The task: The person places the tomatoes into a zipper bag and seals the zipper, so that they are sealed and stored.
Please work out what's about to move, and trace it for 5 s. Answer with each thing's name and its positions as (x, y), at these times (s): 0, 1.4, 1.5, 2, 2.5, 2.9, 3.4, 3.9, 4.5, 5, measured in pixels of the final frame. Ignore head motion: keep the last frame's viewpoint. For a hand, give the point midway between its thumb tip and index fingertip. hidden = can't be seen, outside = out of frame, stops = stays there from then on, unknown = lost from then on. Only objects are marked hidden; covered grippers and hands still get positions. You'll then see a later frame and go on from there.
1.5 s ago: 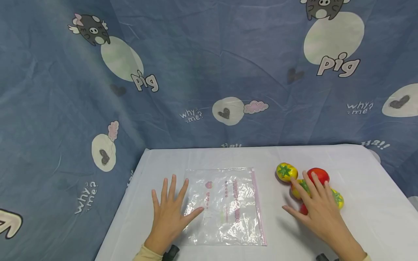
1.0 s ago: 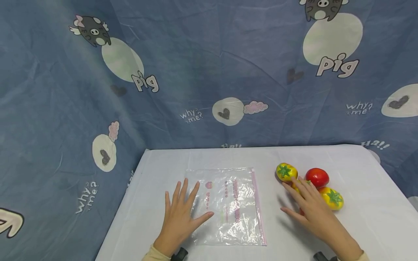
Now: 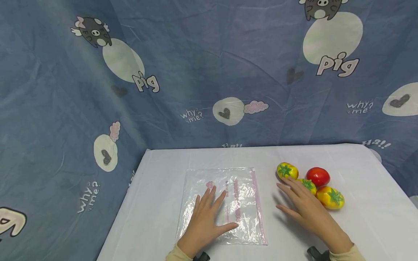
left hand: (225, 206) (230, 212) (230, 212) (228, 209) (226, 206) (226, 206) (225, 206) (225, 206) (224, 203) (240, 187)
right hand: (270, 195) (265, 195) (264, 195) (261, 193) (256, 191) (252, 187) (248, 184) stops

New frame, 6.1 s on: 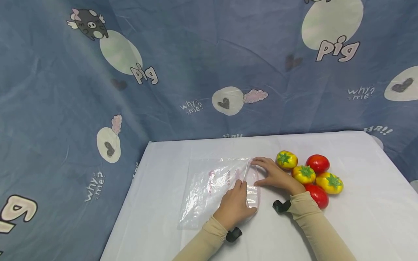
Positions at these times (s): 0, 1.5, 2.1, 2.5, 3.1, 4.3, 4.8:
left hand: (244, 195) (235, 182) stops
right hand: (246, 173) (246, 174) (245, 174) (247, 170) (266, 158) (278, 161) (277, 161)

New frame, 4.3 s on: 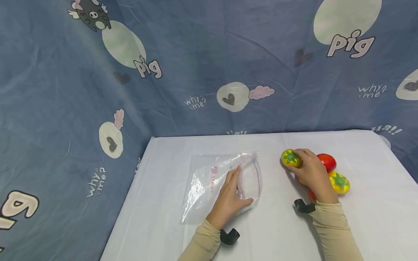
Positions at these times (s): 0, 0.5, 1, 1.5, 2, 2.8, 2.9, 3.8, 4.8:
yellow tomato with green stem: (291, 159) (290, 158) (287, 158) (280, 158) (272, 162) (257, 170) (256, 171) (250, 176) (246, 175)
right hand: (284, 159) (282, 159) (279, 159) (273, 159) (266, 162) (251, 171) (250, 171) (244, 176) (241, 176)

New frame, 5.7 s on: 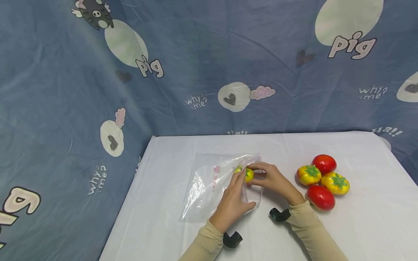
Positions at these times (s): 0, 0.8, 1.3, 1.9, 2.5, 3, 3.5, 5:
yellow tomato with green stem: (244, 175) (237, 175) (233, 175) (227, 175) (225, 174) (223, 174) stops

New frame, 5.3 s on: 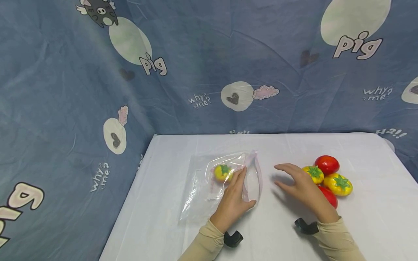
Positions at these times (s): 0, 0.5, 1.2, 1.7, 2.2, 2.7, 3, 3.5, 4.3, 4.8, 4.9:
right hand: (269, 174) (286, 173) (301, 177) (308, 179) (313, 184) (307, 192) (305, 197) (307, 200) (305, 202) (308, 201) (308, 201)

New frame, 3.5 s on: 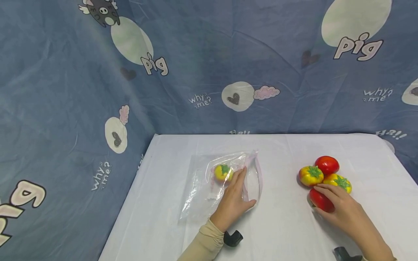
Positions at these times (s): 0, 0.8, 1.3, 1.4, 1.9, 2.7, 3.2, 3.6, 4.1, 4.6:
red tomato with green stem: (322, 200) (320, 200) (322, 200) (322, 200) (314, 198) (301, 197) (294, 195) (286, 191) (273, 186) (266, 183)
right hand: (306, 201) (305, 202) (308, 201) (308, 201) (301, 198) (291, 196) (285, 195) (278, 190) (266, 185) (259, 183)

